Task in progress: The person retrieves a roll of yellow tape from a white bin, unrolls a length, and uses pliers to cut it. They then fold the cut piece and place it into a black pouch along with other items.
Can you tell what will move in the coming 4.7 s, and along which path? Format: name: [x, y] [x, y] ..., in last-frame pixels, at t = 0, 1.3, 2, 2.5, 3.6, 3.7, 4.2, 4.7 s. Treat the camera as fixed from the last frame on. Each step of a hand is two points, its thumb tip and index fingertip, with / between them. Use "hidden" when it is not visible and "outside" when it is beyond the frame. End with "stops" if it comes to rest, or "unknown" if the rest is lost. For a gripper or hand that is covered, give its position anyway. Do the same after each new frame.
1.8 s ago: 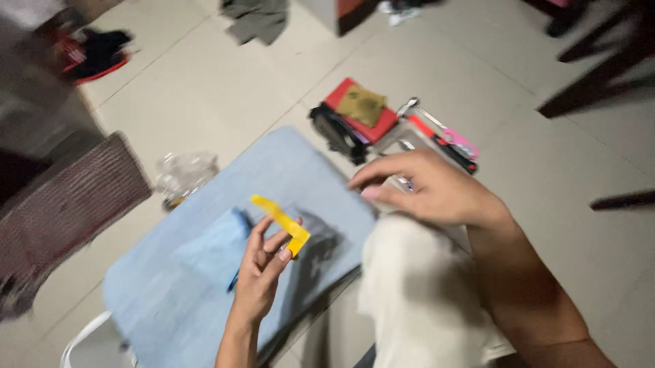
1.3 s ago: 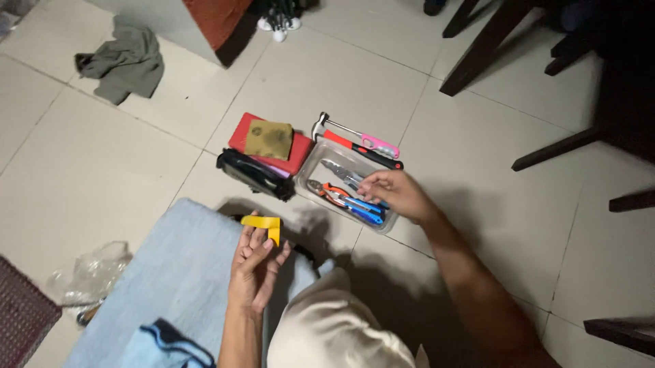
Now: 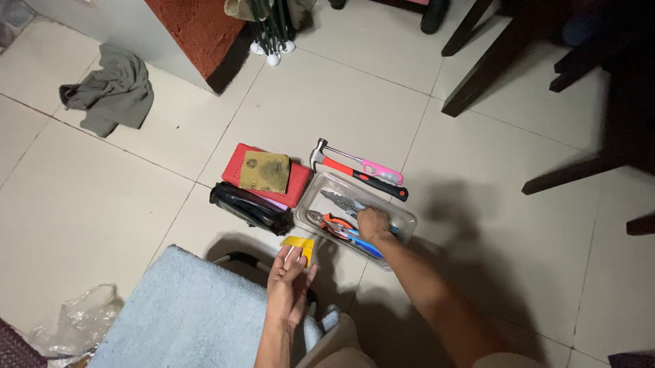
yellow tape roll: [305, 251] outside outside outside outside outside outside outside
grey-handled pliers: [352, 206] outside outside outside outside outside outside outside
left hand: [300, 260]/[291, 244] outside outside outside outside outside outside outside
right hand: [366, 220]/[365, 221] outside outside outside outside outside outside outside

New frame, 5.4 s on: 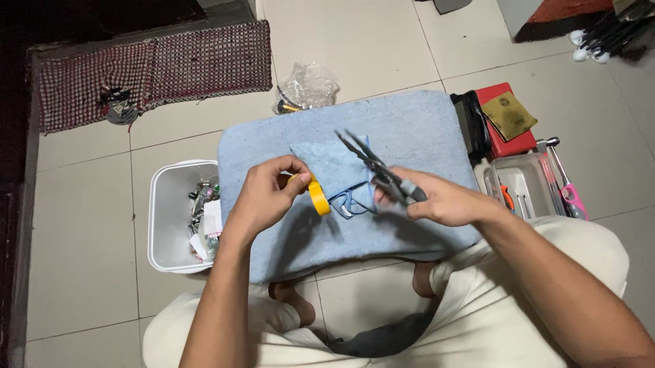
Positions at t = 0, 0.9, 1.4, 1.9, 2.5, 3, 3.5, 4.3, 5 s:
yellow tape roll: [320, 200] [346, 209] [352, 212] [349, 211] [345, 211] [346, 214] stops
grey-handled pliers: [383, 175] [378, 187] [377, 190] [377, 191] stops
left hand: [308, 177]/[307, 176] [335, 188]/[334, 187] [346, 187]/[343, 184] stops
right hand: [408, 216]/[372, 187] [421, 196]/[382, 158] [416, 200]/[378, 161] [415, 205]/[384, 173] [410, 201]/[394, 180] [411, 199]/[397, 180] [411, 200]/[386, 176] [408, 197]/[396, 180] [407, 199]/[391, 180]

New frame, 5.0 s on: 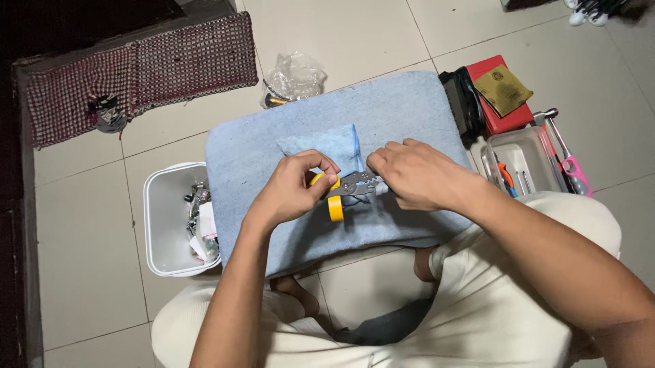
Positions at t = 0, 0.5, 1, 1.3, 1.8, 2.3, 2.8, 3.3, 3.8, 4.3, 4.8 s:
yellow tape roll: [336, 209] [335, 209] [335, 207] [334, 207] [332, 206] [329, 207] [332, 213] [333, 217] [334, 219] [361, 239] [390, 259]
grey-handled pliers: [365, 184] [365, 184] [362, 182] [362, 182] [363, 182] [362, 184] [360, 188] [359, 190] [359, 192] [358, 194] [390, 149]
strip of yellow tape: hidden hidden hidden hidden hidden hidden hidden hidden hidden [335, 190] [307, 168]
left hand: [332, 178]/[329, 178] [334, 178]/[333, 183] [333, 180]/[330, 182] [332, 178]/[328, 182] [330, 180]/[328, 182] [330, 175]/[326, 179] [333, 185]/[328, 187] [338, 188]/[330, 191] [338, 189]/[332, 192] [334, 183]/[334, 184] [302, 163]/[307, 162]
right hand: [400, 186]/[382, 168] [403, 190]/[382, 167] [399, 186]/[367, 157] [403, 185]/[370, 155] [402, 191]/[368, 150] [397, 186]/[380, 168] [396, 186]/[376, 169] [395, 189]/[373, 172] [394, 192]/[367, 172] [392, 192]/[370, 175] [405, 168]/[398, 131]

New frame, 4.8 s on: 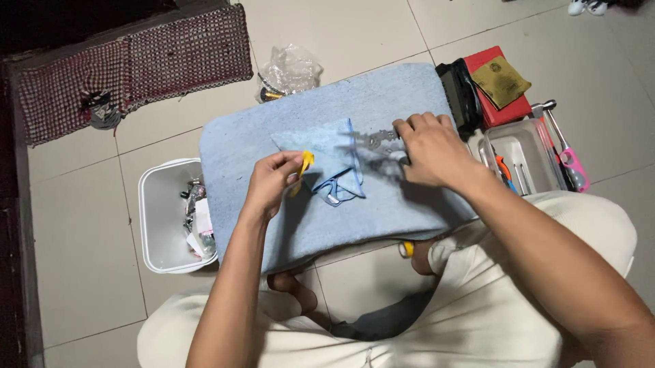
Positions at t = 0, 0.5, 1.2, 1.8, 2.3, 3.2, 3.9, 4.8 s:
yellow tape roll: [406, 248] [406, 248] [406, 248] [406, 248] [406, 248] [382, 220] [398, 256] [366, 210]
grey-handled pliers: [389, 144] [377, 138] [379, 151] [384, 136] stops
strip of yellow tape: [305, 165] [308, 165] [316, 168] [328, 173] [339, 181] [355, 180] [356, 182] [321, 211]
left hand: [299, 160]/[305, 159] [303, 161]/[300, 155] [312, 179]/[295, 154] [328, 177]/[318, 157] [336, 191]/[338, 169] [356, 192]/[355, 173] [354, 191]/[352, 176] [316, 206]/[311, 181]
right hand: [404, 165]/[397, 126] [368, 158]/[393, 123] [367, 166]/[392, 134] [361, 204]/[360, 193] [366, 249]/[368, 248] [376, 212]/[377, 199] [387, 255]/[385, 245] [366, 194]/[368, 186]

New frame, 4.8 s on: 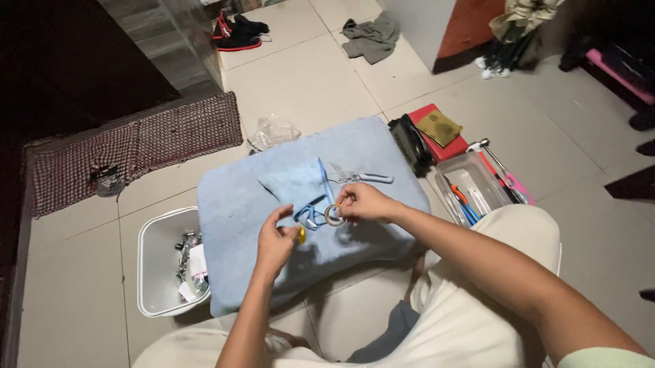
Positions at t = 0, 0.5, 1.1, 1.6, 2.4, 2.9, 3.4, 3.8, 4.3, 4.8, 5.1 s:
yellow tape roll: [334, 215] [316, 210] [317, 196] stops
strip of yellow tape: [301, 234] [302, 223] [305, 207] [303, 195] [304, 212] [322, 213] [324, 220] [320, 225] [324, 225] [320, 215] [319, 209]
left hand: [297, 229]/[292, 209] [314, 226]/[307, 208] [315, 211]/[308, 201] [314, 213]/[307, 201] [292, 216]/[291, 184] [300, 216]/[304, 191] [323, 224]/[325, 213] [319, 221]/[321, 226] [321, 227]/[323, 225] [317, 217]/[316, 220] [314, 211]/[315, 215]
right hand: [337, 215]/[339, 210] [325, 208]/[321, 205] [323, 201]/[312, 184] [323, 202]/[309, 184] [310, 200]/[305, 206] [319, 203]/[315, 201] [325, 211]/[318, 208] [325, 210]/[321, 206] [334, 214]/[334, 214] [331, 199]/[330, 191] [331, 193]/[328, 186]

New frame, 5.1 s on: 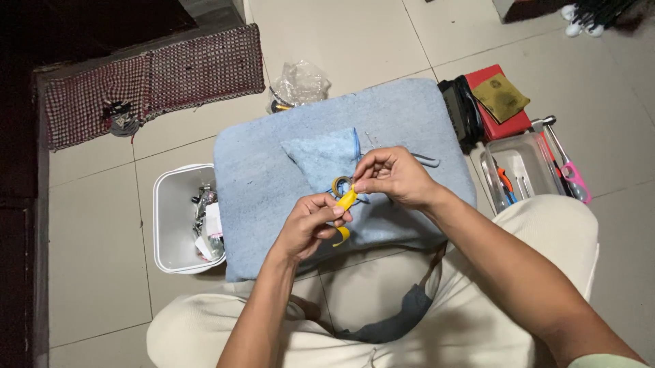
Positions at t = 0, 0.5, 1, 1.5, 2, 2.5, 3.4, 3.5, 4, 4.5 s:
strip of yellow tape: [344, 208] [338, 207] [323, 221] [324, 212] [328, 195] [331, 193] [329, 197] [328, 198] [330, 200] [311, 198]
left hand: [337, 209]/[338, 214] [330, 209]/[329, 214] [313, 227]/[324, 216] [320, 207]/[335, 214] [323, 199]/[327, 191] [327, 194]/[331, 191] [317, 198]/[329, 207] [317, 200]/[329, 203] [322, 201]/[332, 204] [296, 193]/[306, 195]
right hand: [359, 189]/[357, 179] [357, 180]/[358, 171] [345, 196]/[334, 189] [332, 195]/[325, 186] [339, 187]/[348, 193] [337, 187]/[338, 190] [350, 192]/[348, 197] [345, 187]/[344, 197] [342, 191]/[338, 184] [344, 167]/[330, 168]

